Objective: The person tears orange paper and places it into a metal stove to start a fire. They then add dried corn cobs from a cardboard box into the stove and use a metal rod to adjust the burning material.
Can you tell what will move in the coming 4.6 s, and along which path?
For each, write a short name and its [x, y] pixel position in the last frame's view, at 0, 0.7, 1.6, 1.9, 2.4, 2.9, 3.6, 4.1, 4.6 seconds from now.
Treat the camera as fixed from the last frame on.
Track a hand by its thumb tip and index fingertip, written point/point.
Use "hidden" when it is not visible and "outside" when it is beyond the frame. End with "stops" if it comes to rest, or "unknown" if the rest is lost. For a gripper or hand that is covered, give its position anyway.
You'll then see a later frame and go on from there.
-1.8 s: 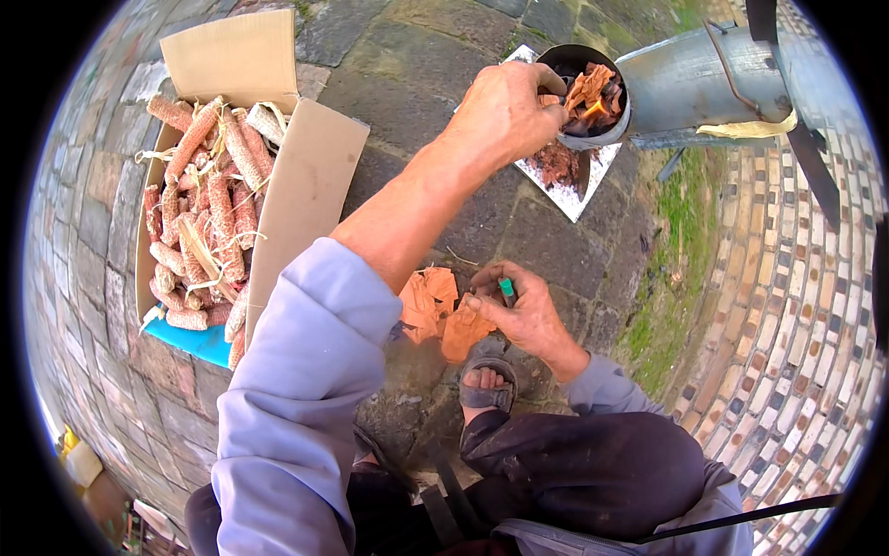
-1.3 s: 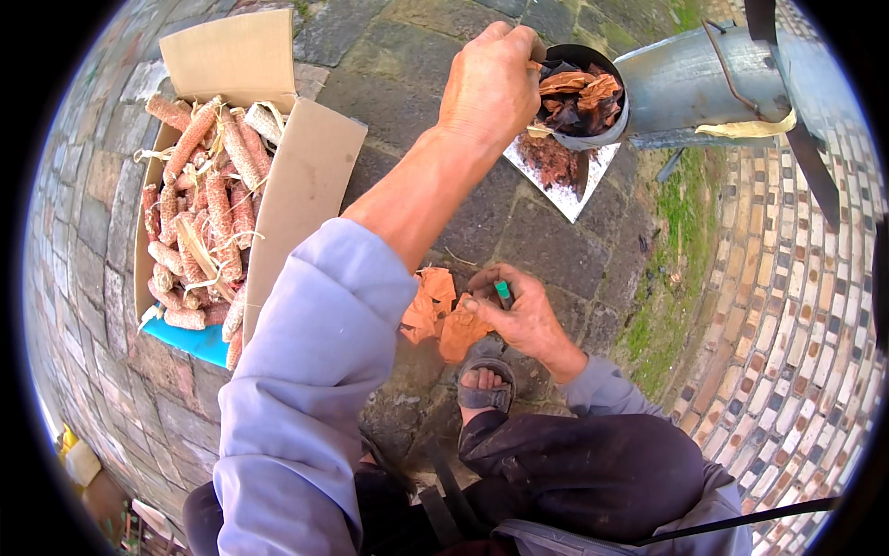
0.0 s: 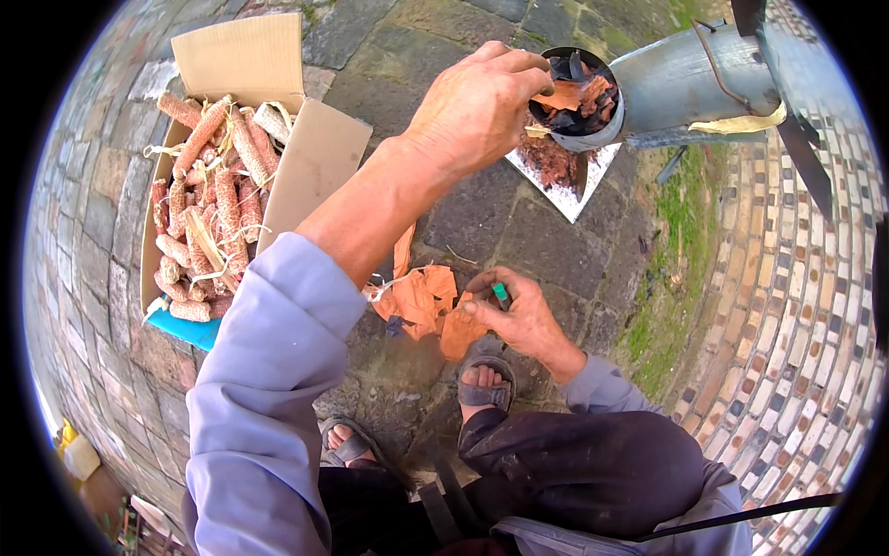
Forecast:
green lighter: [501, 293] [498, 297] [427, 420] stops
left hand: [517, 102]/[539, 90] [215, 237]/[206, 203] [206, 254]/[197, 221] [205, 249]/[194, 215] [241, 255]/[235, 217] [241, 264]/[235, 236] [248, 263]/[241, 226] [244, 256]/[237, 228] [224, 260]/[229, 220]
right hand: [465, 309]/[471, 292] [465, 309]/[470, 293] [433, 429]/[420, 406] [438, 426]/[428, 403] stops

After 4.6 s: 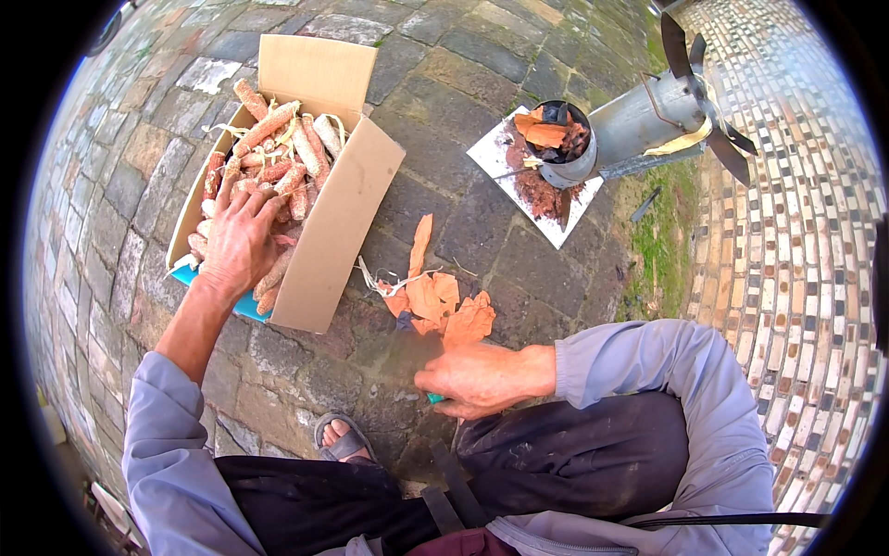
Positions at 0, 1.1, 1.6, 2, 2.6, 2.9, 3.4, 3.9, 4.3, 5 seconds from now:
left hand: [264, 234]/[279, 198] [237, 219]/[249, 184] [246, 227]/[253, 187] [252, 235]/[259, 200] [247, 238]/[258, 197] [247, 236]/[257, 197] [245, 236]/[255, 193] [249, 229]/[254, 186] [344, 266]/[368, 189] [231, 499]/[156, 380]

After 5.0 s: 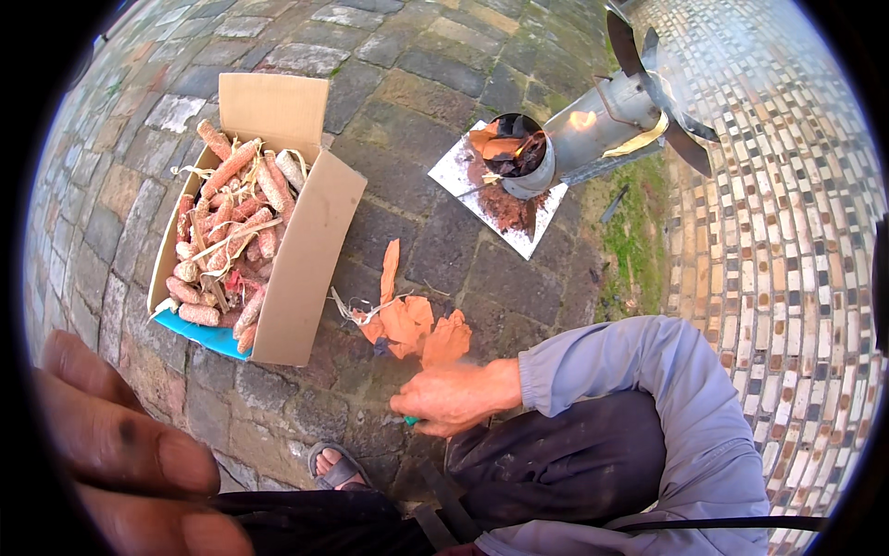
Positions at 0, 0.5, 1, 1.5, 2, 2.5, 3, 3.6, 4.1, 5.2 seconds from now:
left hand: [222, 530]/[145, 431] [155, 462]/[77, 364] unknown

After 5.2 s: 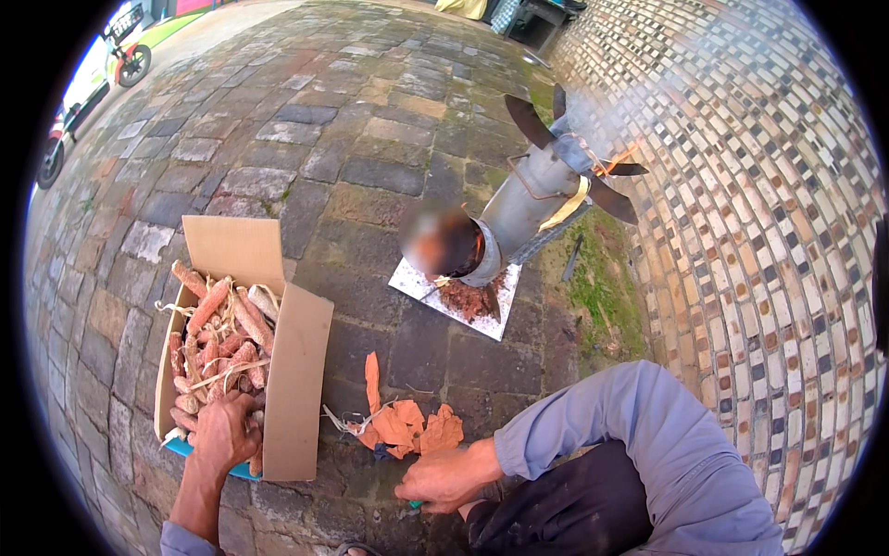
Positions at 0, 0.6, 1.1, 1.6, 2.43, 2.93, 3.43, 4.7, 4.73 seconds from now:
green lighter: [415, 503] [415, 504] [415, 503] [414, 503] [416, 504] [417, 503] hidden [584, 295] [582, 294]
small dried corn cob piece: hidden hidden hidden hidden [254, 419] [253, 413] [246, 405] [209, 404] [208, 403]
left hand: [254, 431]/[253, 411] [256, 426]/[248, 405] [259, 428]/[251, 408] [261, 428]/[251, 409] [260, 429]/[249, 411] [260, 427]/[247, 410] [243, 416]/[241, 401] [206, 416]/[200, 400] [205, 414]/[200, 399]

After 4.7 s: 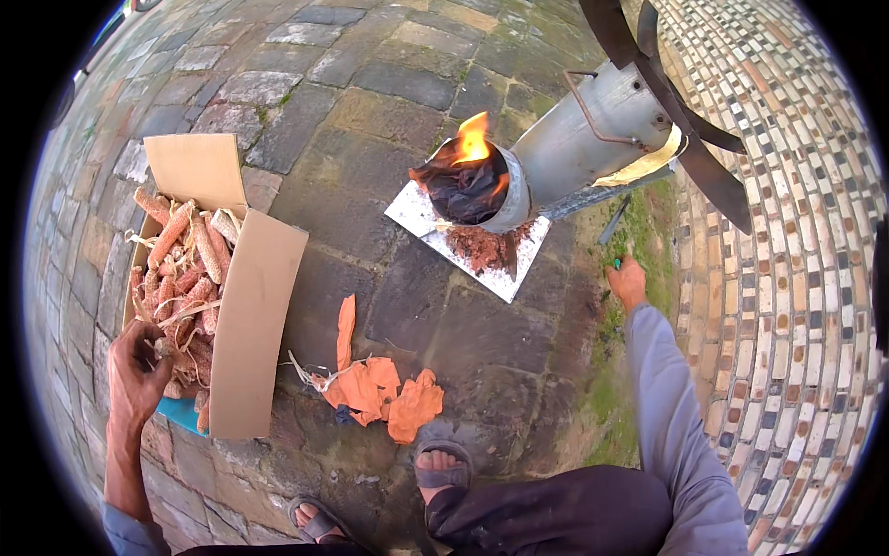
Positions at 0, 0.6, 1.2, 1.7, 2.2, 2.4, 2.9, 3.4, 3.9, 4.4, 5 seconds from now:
green lighter: [617, 264] [609, 244] [606, 239] [610, 274] [545, 378] [523, 420] [501, 375] [508, 308] [554, 228] [505, 165] [521, 155]
flat metal rod (fire tongs): [613, 222] [613, 222] [605, 234] [599, 245] [512, 347] [450, 374] [321, 376] [379, 324] [394, 255] [425, 197] [422, 197]
small dried corn cob piece: [163, 347] [161, 370] [162, 363] [175, 354] [175, 348] [162, 373] [169, 389] [172, 386] stops
left hand: [160, 360]/[154, 343] [158, 380]/[153, 364] [158, 373]/[153, 358] [174, 364]/[170, 347] [184, 356]/[172, 326] [178, 368]/[162, 337] [182, 393]/[166, 363] [182, 392]/[170, 366] stops
right hand: [605, 267]/[617, 259] [601, 247]/[607, 239] [600, 244]/[605, 234] [592, 265]/[603, 276] [524, 377]/[531, 383] [495, 438]/[501, 429] [468, 391]/[464, 384] [465, 302]/[455, 301] [486, 236]/[498, 203] [478, 173]/[488, 149] [491, 161]/[502, 132]

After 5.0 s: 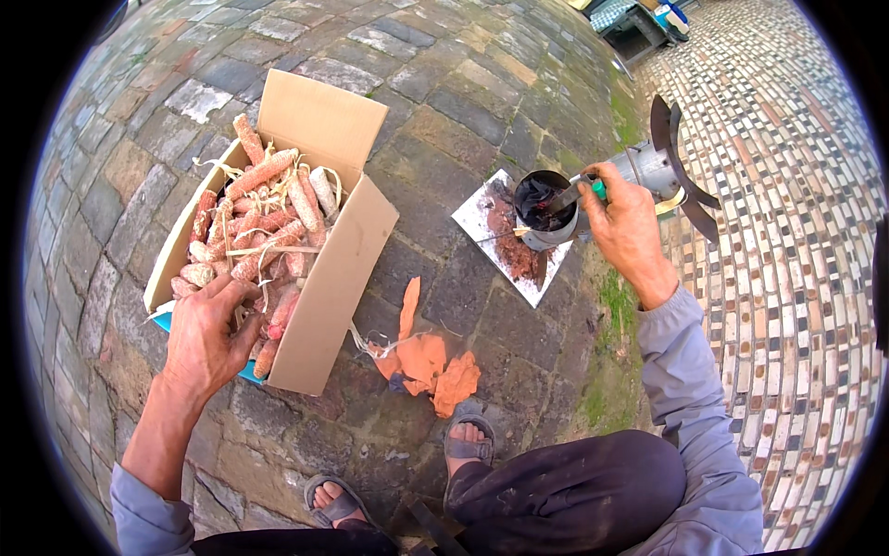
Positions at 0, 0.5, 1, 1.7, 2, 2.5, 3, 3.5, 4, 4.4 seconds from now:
green lighter: [599, 190] [637, 180] [595, 194] [623, 176] [600, 174] [657, 186] [635, 314] [569, 363] [537, 376] [516, 371]
flat metal rod (fire tongs): [567, 197] [587, 176] [565, 200] [586, 180] [572, 178] [593, 177] [579, 302] [577, 327] [566, 332] [568, 335]
right hand: [580, 190]/[590, 175] [608, 171]/[617, 159] [577, 192]/[585, 176] [602, 176]/[610, 161] [583, 171]/[590, 157] [629, 174]/[635, 159] [614, 307]/[618, 293] [565, 369]/[569, 355] [531, 380]/[539, 365] [502, 373]/[511, 364]

